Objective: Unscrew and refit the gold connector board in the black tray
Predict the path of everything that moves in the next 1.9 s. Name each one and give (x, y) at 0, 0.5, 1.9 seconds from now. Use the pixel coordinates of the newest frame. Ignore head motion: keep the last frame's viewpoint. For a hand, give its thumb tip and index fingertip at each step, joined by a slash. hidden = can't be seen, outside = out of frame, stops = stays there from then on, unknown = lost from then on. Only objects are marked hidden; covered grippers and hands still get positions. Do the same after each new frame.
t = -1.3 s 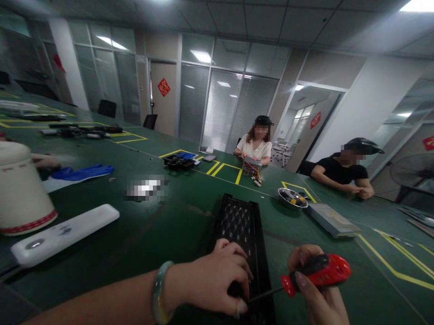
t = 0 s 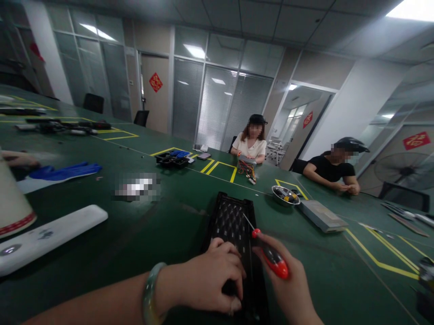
red and black screwdriver: (262, 242) (249, 236) (243, 236)
right hand: (262, 253)/(259, 237) (254, 260)/(244, 233) (270, 239)/(267, 233)

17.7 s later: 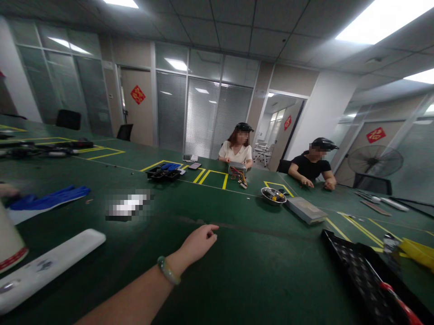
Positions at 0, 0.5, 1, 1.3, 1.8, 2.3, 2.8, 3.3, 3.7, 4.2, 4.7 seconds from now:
black plastic tray: (374, 284) (374, 284) (374, 284) (374, 284) (372, 287) (287, 261) (230, 243) stops
gold connector board: hidden hidden hidden (384, 307) (384, 307) (384, 307) (384, 307) (384, 307) (236, 259) (230, 259) hidden
left hand: (216, 235)/(217, 228) (216, 235)/(217, 228) (216, 235)/(217, 228) (216, 236)/(216, 228) (216, 235)/(218, 228) (216, 224)/(219, 222) (214, 222)/(217, 229) (215, 226)/(217, 220) (225, 251)/(237, 245) (222, 259)/(235, 254) (221, 259)/(232, 259)

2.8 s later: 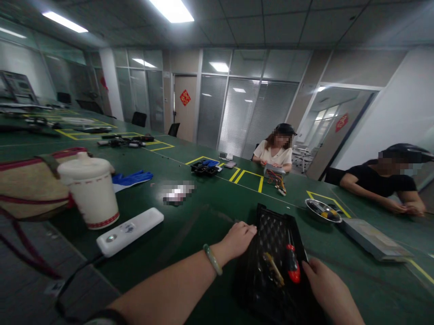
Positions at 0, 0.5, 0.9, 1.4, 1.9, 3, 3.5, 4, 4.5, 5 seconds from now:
gold connector board: (273, 269) (273, 269) (277, 273) (269, 271) hidden (270, 247) (278, 263) (284, 264) (287, 262) (277, 282)
left hand: (256, 228)/(258, 235) (257, 233)/(257, 225) (271, 265)/(283, 262) (265, 271)/(279, 270) (263, 270)/(275, 274) (272, 256)/(273, 249) (282, 276)/(287, 257) (287, 276)/(290, 258) (288, 277)/(294, 257) (279, 260)/(285, 255)
right hand: (305, 262)/(305, 273) (307, 262)/(304, 258) (288, 287)/(288, 297) (260, 304)/(255, 295) (261, 298)/(255, 298) (283, 285)/(274, 281) (294, 273)/(287, 260) (293, 272)/(287, 268) (296, 274)/(291, 267) unknown

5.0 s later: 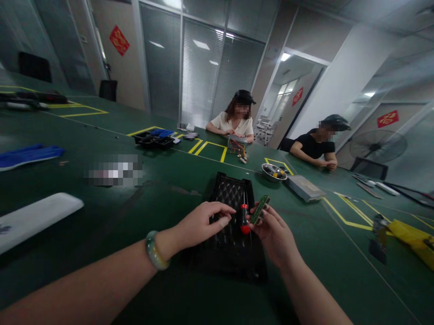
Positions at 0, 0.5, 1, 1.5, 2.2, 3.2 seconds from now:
red and black screwdriver: (244, 211) (244, 211) (244, 211) (244, 211) (244, 212) (263, 214)
gold connector board: (226, 237) (211, 259) (210, 263) (225, 260) stops
left hand: (228, 219)/(234, 213) (220, 214)/(227, 207) (220, 215)/(227, 209) (220, 214)/(227, 209) (224, 229)/(229, 226) (224, 207)/(225, 211)

